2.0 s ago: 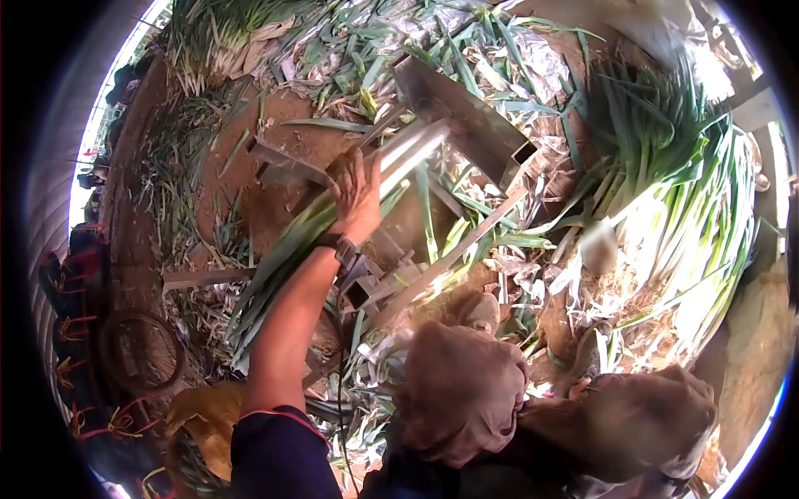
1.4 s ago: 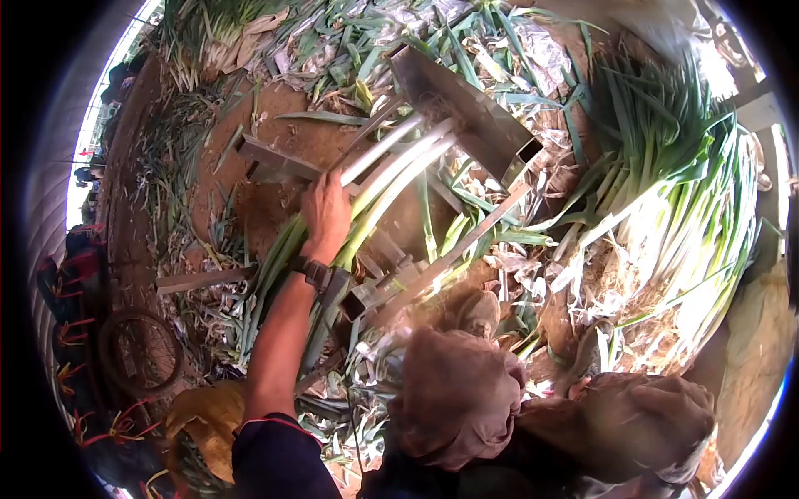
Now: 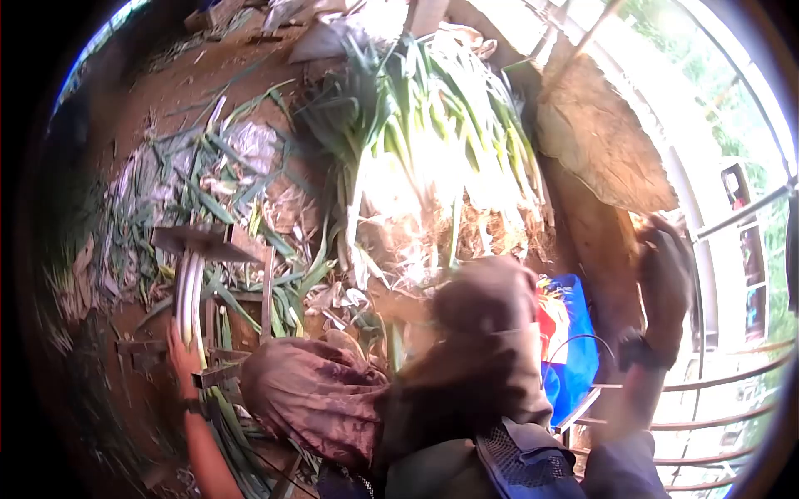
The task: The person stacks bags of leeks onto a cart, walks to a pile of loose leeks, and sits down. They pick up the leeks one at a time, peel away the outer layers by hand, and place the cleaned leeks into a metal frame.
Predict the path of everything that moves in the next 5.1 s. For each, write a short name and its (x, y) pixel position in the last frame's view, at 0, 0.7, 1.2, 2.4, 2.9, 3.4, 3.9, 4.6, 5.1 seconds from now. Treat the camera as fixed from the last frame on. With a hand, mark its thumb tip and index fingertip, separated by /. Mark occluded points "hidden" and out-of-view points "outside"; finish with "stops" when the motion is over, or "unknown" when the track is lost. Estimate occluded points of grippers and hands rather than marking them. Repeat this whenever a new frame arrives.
bunch of three leeks: (468, 150) (468, 150) (480, 158) (494, 158) (382, 307) (264, 367) (370, 318) (407, 248) (431, 296)
left hand: (190, 336)/(171, 316) (175, 418)/(159, 392) (409, 267)/(400, 245) (396, 296)/(390, 276) (371, 365)/(347, 326) (247, 413)/(223, 350) (364, 414)/(314, 303) (402, 282)/(384, 230) (477, 300)/(463, 244)
right hand: (651, 242)/(648, 226) (501, 193)/(506, 190) (485, 185)/(493, 182) (512, 206)/(499, 209) (377, 444)/(380, 321) outside/(291, 342) (455, 465)/(337, 256) (503, 150)/(417, 142) (520, 284)/(418, 234)

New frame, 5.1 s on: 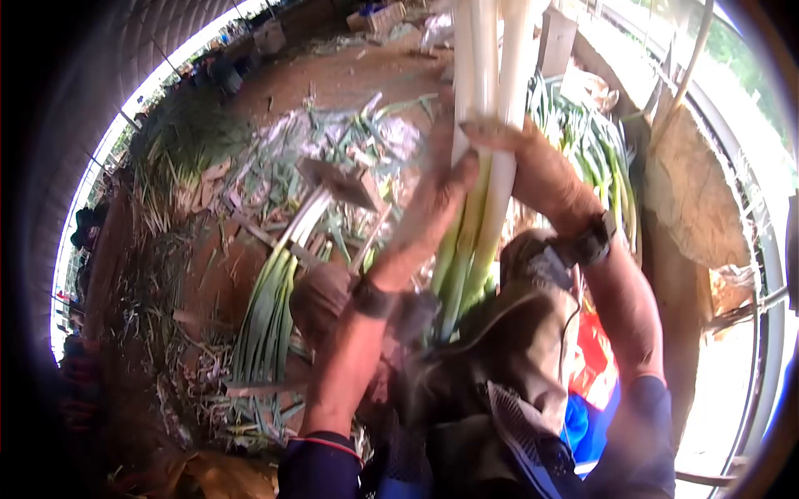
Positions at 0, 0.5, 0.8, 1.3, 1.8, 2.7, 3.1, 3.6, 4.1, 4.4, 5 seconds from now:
bunch of three leeks: (474, 206) (467, 198) (242, 143) (118, 254) (287, 272) (306, 249) stops
single short leek: (471, 189) (471, 189) (471, 189) (471, 189) (471, 189) (471, 189) (474, 194) (427, 180) stops
bunch of three leeks: hidden hidden hidden hidden hidden hidden hidden hidden (479, 160) (479, 160) (453, 168)
left hand: (473, 157)/(490, 157) (489, 198)/(456, 148) (275, 99)/(241, 78) (120, 265)/(103, 232) (292, 281)/(280, 263) (300, 277)/(287, 244) (301, 273)/(289, 240) (305, 271)/(290, 239) unknown
right hand: (473, 121)/(448, 116) (485, 55)/outside (567, 76)/outside (546, 158)/(533, 154) (553, 251)/(547, 235) (508, 247)/(508, 252) (457, 211)/(459, 220) (453, 197)/(454, 190) (462, 188)/(470, 183) (488, 197)/(496, 200) (474, 207)/(479, 205)

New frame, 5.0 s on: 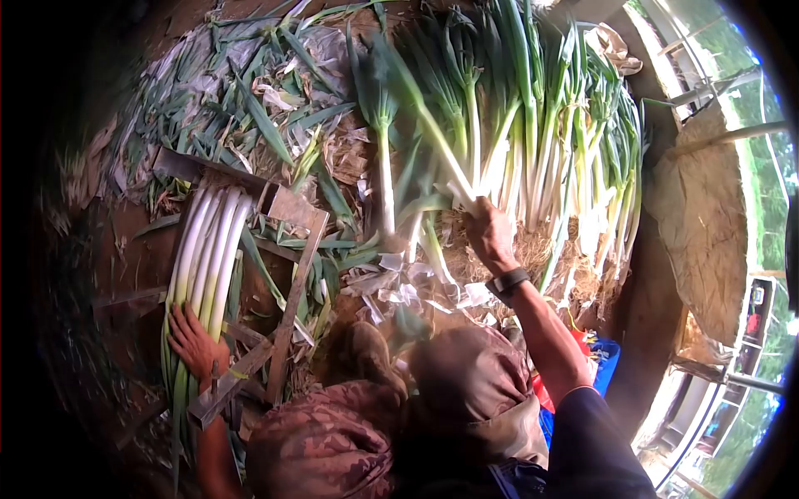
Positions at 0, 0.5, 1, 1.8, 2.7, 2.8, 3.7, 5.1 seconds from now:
bunch of three leeks: (437, 140) (461, 144) (494, 141) (474, 145) (425, 145) (427, 156) (451, 151) outside
left hand: (214, 329)/(181, 298) (213, 331)/(182, 298) (212, 330)/(182, 298) (212, 330)/(182, 298) (214, 330)/(181, 298) (214, 330)/(182, 297) (215, 331)/(181, 299) (573, 489)/outside
right hand: (467, 212)/(475, 210) (486, 215)/(496, 224) (534, 208)/(544, 194) (520, 199)/(532, 194) (445, 208)/(448, 201) (463, 217)/(467, 209) (474, 213)/(472, 210) outside

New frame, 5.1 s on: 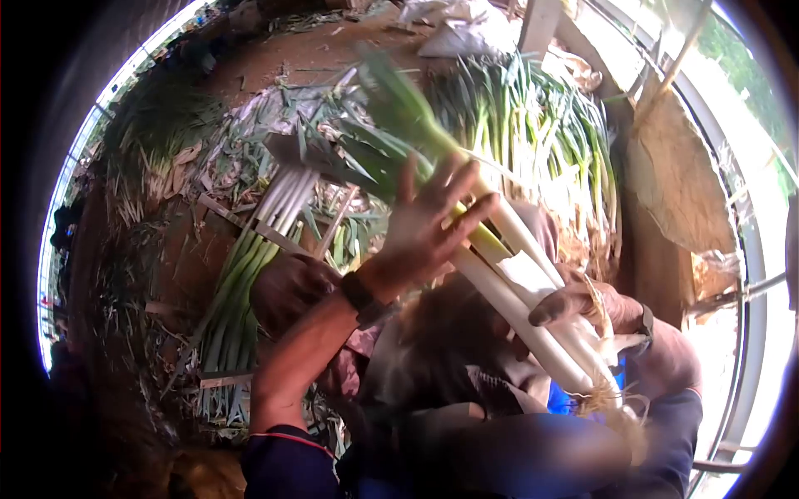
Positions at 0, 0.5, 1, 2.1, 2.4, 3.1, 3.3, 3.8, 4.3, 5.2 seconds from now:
bunch of three leeks: (468, 218) (463, 275) (402, 213) (399, 235) (391, 221) (438, 194) (440, 201) (455, 229) (150, 116) (254, 257)
left hand: (470, 226)/(493, 187) (484, 272)/(501, 252) (414, 221)/(426, 205) (407, 251)/(429, 217) (405, 221)/(421, 191) (454, 206)/(479, 156) (446, 180)/(461, 131) (451, 298)/(503, 222) (181, 82)/(182, 41) (255, 264)/(243, 249)
right hand: (535, 307)/(513, 310) (586, 262)/(567, 245) (598, 226)/(577, 192) (567, 191)/(544, 156) (553, 210)/(546, 141) (431, 85)/(421, 83) (471, 64)/(434, 58) (512, 102)/(415, 68) (452, 62)/(409, 54) (437, 113)/(433, 118)

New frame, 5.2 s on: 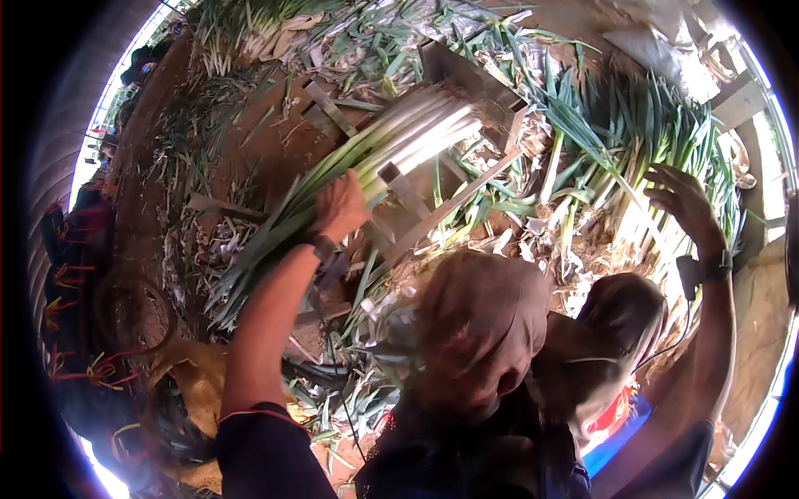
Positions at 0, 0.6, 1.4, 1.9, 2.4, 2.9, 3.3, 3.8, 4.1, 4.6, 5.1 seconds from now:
bunch of three leeks: (360, 187) (395, 188) (409, 193) stops
bunch of long leeks with roots: hidden hidden hidden (622, 188) (622, 188) (618, 196) (571, 200) (571, 200) (571, 200) (571, 200) (567, 206)
left hand: (358, 196)/(348, 171) (405, 194)/(387, 172) (374, 271)/(350, 237) (287, 300)/(281, 289) (252, 249)/(244, 235) (512, 278)/(522, 256) (559, 271)/(559, 259) (566, 291)/(563, 278) (563, 284)/(559, 274) (574, 288)/(572, 274) (560, 272)/(547, 264)
right hand: (668, 169)/(654, 162) (527, 179)/(516, 162) (602, 285)/(599, 268) (602, 307)/(601, 295) (635, 303)/(636, 293) (647, 245)/(648, 235) (614, 223)/(632, 224) (674, 215)/(672, 221) (613, 216)/(622, 219) (672, 219)/(656, 219) (569, 283)/(577, 270)

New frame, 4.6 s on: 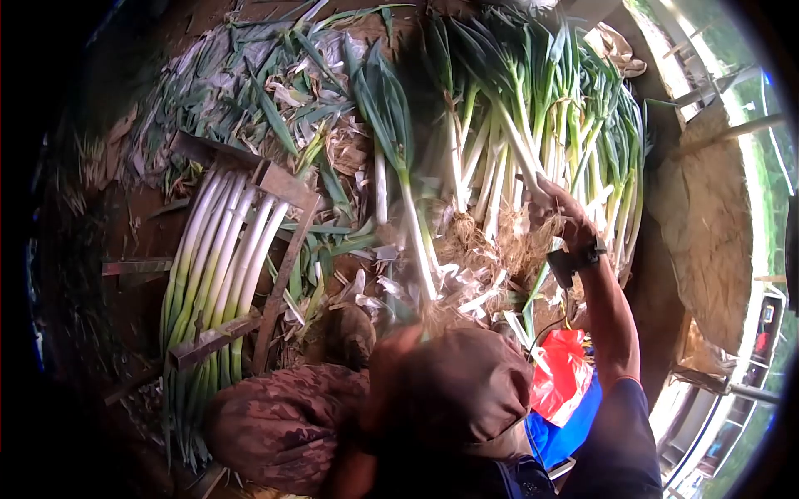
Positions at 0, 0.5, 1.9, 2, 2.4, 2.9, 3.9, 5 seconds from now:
bunch of long leeks with roots: (411, 206) (413, 212) (391, 249) (401, 250) (419, 251) (404, 275) (480, 346) (476, 351)
left hand: (432, 345)/(425, 325) (418, 317)/(405, 306) (427, 328)/(424, 326) (436, 334)/(432, 327) (438, 336)/(438, 321) outside/(395, 461) outside/(522, 484) outside
right hand: (547, 181)/(527, 186) (442, 311)/(448, 288) (477, 317)/(475, 310) (466, 337)/(466, 331) (498, 357)/(473, 349) (394, 383)/(354, 383) unknown

